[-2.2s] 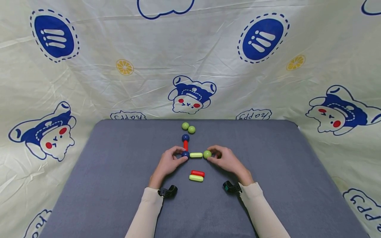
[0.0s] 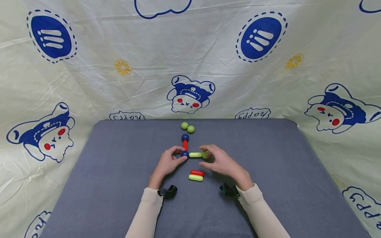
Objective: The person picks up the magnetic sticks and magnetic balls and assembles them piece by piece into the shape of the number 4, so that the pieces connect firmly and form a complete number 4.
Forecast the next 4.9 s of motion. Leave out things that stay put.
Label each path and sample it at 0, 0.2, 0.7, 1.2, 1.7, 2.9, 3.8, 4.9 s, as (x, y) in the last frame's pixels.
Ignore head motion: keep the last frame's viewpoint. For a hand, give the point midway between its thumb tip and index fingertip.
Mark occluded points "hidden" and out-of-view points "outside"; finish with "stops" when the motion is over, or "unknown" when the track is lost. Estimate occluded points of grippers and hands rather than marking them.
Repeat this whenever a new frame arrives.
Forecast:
red magnetic stick: (197, 173) (197, 173) (197, 173) (195, 173) (195, 172) (199, 146) (208, 140) (205, 145)
right hand: (206, 155) (203, 159) (200, 168) (201, 171) (202, 171) (204, 146) (214, 137) (214, 140)

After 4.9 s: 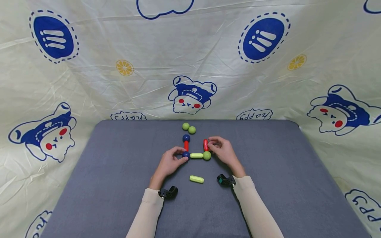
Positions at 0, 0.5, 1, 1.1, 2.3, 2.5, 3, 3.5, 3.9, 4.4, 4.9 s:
right hand: (215, 141) (213, 142) (214, 142) (214, 142) (212, 133) (208, 128) (201, 125) (200, 126) (198, 127) (198, 128) (203, 128)

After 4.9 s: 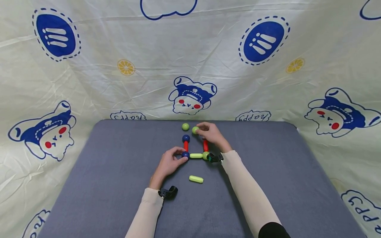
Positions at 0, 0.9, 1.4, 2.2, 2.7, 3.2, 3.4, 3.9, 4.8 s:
green magnetic ball: (195, 130) (207, 136) (206, 136) stops
right hand: (202, 129) (214, 134) (214, 135) (214, 137) (214, 138) (214, 138) (214, 138) (217, 138) (213, 154)

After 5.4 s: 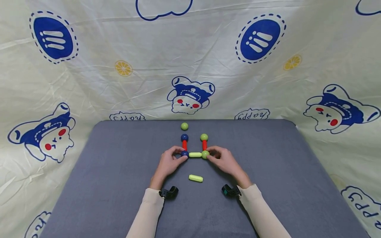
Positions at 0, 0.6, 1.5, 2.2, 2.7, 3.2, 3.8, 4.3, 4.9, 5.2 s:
light green magnetic stick: (196, 178) (196, 178) (196, 178) (199, 172) (205, 169) (211, 164) (211, 163) (211, 162) (208, 164) (208, 164)
right hand: (213, 153) (211, 166) (201, 178) (205, 171) (210, 167) (217, 161) (217, 160) (219, 164) (217, 164) (215, 164)

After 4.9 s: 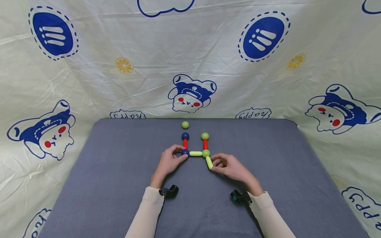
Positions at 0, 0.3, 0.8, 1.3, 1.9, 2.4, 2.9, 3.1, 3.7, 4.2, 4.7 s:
left hand: (193, 152) (193, 151) (193, 151) (193, 152) (193, 152) (193, 151) (192, 151) (193, 152) (193, 151) (189, 149) (186, 135)
right hand: (217, 163) (215, 164) (215, 164) (214, 164) (216, 153) (212, 151) stops

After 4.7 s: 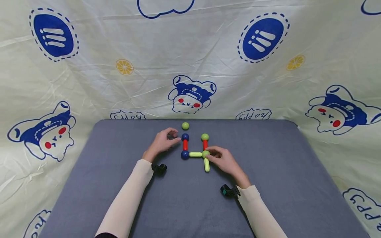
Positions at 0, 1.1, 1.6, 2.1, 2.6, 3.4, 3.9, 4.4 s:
green magnetic ball: (185, 126) (186, 126) (187, 127) (183, 128) (177, 130) (187, 149) (194, 160) (197, 164)
left hand: (186, 136) (192, 126) (194, 126) (189, 128) (184, 130) (193, 150) (200, 160) (203, 164)

